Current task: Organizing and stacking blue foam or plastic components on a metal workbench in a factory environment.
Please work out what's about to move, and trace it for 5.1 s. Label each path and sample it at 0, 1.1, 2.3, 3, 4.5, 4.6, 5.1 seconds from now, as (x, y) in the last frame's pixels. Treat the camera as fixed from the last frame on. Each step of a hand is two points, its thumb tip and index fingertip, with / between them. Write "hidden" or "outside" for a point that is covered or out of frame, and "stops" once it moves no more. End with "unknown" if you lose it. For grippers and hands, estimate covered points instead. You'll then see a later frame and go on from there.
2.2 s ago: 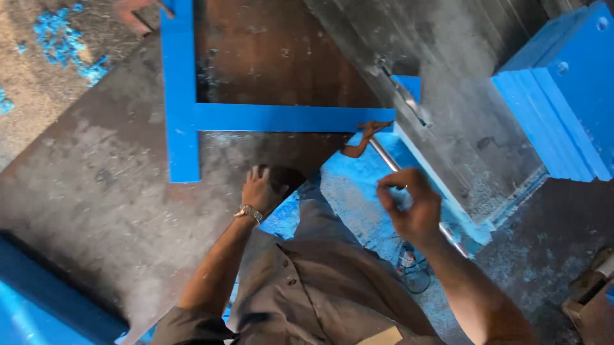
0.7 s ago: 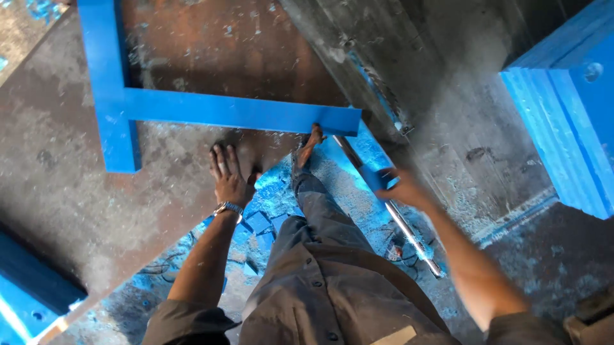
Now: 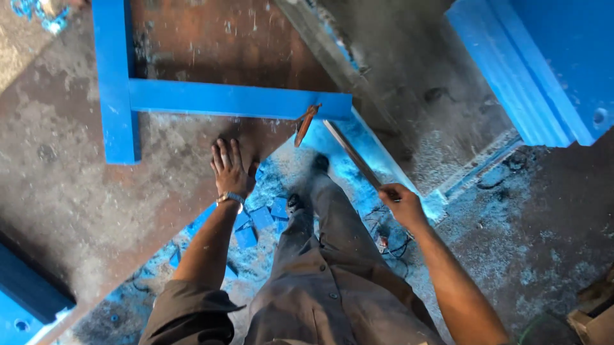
blue plastic plate with four holes: (571, 50) outside outside (193, 10) (210, 21) stops
sliding metal table with clamped blue guide: (134, 172) (85, 154) stops
left hand: (257, 163)/(232, 140) (239, 78)/(232, 76) (189, 70)/(192, 79) (127, 59)/(122, 63) (152, 68)/(89, 48) stops
right hand: (380, 195)/(381, 190) (527, 21)/(524, 25) (368, 75)/(368, 47) (322, 65)/(322, 60) (310, 78)/(317, 82) (308, 76)/(317, 81) (305, 79)/(324, 83)

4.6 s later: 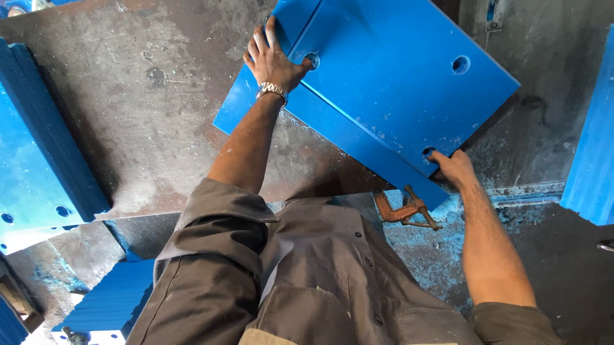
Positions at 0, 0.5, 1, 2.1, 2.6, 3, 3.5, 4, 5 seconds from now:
red plug with green cable: hidden hidden hidden hidden hidden hidden (323, 213) (323, 213) (360, 279)
left hand: (309, 67)/(271, 18) (307, 66)/(271, 16) (305, 63)/(267, 10) (306, 62)/(271, 10) (309, 60)/(275, 17) (309, 58)/(277, 16) (318, 99)/(300, 70) (354, 310)/(354, 305) (360, 267)/(363, 265)
right hand: (431, 154)/(433, 159) (428, 158)/(439, 167) (424, 155)/(432, 167) (426, 156)/(436, 164) (428, 160)/(436, 168) (483, 183)/(488, 180) (368, 280)/(370, 280) (333, 309)/(329, 309) (357, 275)/(360, 279)

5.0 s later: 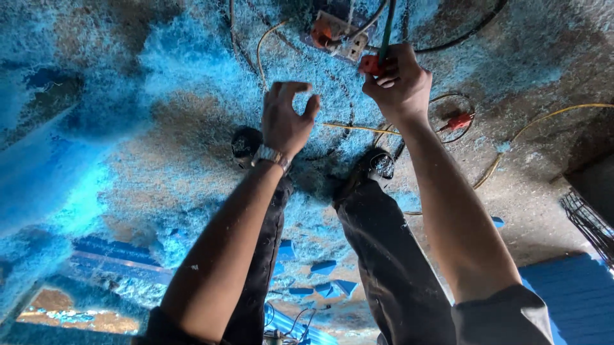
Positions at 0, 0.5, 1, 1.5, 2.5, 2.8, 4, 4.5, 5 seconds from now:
red plug with green cable: (372, 65) (367, 50) (363, 53) (359, 61) outside hidden hidden hidden hidden
left hand: (318, 95)/(307, 86) (322, 98)/(313, 90) (319, 80)/(311, 72) (326, 103)/(318, 96) outside outside outside outside outside
right hand: (368, 71)/(383, 54) (366, 58)/(375, 44) (360, 66)/(374, 52) (352, 72)/(370, 53) outside outside outside outside outside

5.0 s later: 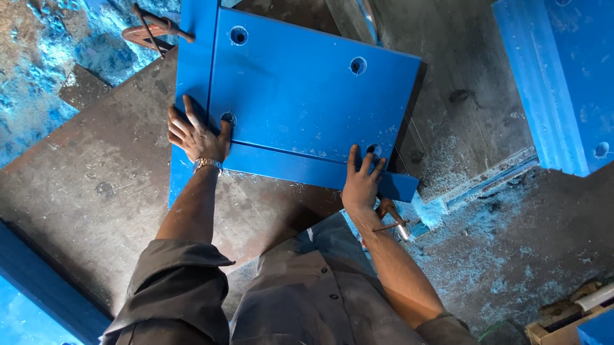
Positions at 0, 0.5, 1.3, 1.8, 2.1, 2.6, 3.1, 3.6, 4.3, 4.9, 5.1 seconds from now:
blue plastic plate with four holes: (309, 86) (309, 87) (309, 87) (309, 87) (309, 86) (308, 88) (307, 86) (306, 87) (301, 87) (292, 74) (292, 74)
sliding metal table with clamped blue guide: (149, 192) (148, 194) (146, 190) (145, 189) (145, 188) (146, 188) (150, 187) (154, 188) (176, 211) (217, 272) (237, 291)
left hand: (226, 123)/(180, 96) (226, 123)/(180, 97) (226, 122)/(179, 96) (225, 121)/(179, 95) (225, 121)/(179, 95) (225, 120)/(180, 96) (225, 119)/(180, 95) (224, 118)/(179, 93) (234, 133)/(199, 115) (293, 224)/(288, 206) (326, 247)/(321, 234)
right hand: (355, 181)/(356, 146) (356, 180)/(356, 146) (353, 179)/(355, 147) (354, 179)/(356, 147) (353, 178)/(355, 146) (355, 179)/(356, 146) (354, 176)/(356, 146) (353, 176)/(357, 145) (349, 174)/(358, 146) (342, 319)/(347, 301) outside/(383, 340)

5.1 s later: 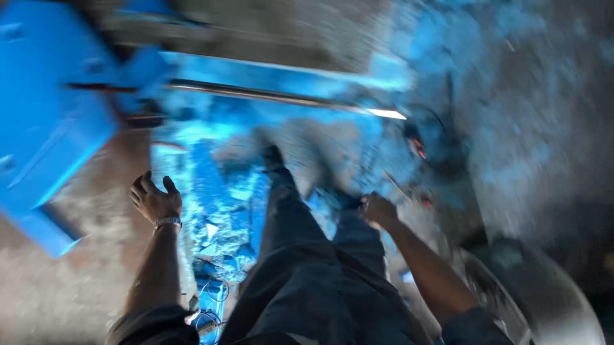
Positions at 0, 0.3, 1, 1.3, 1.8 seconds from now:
left hand: (171, 177)/(154, 172) (363, 177)/(358, 173) (401, 149)/(406, 145) stops
right hand: (358, 212)/(363, 203) (431, 217)/(434, 217) (404, 159)/(414, 156) (401, 157)/(409, 155) (408, 154)/(414, 153)

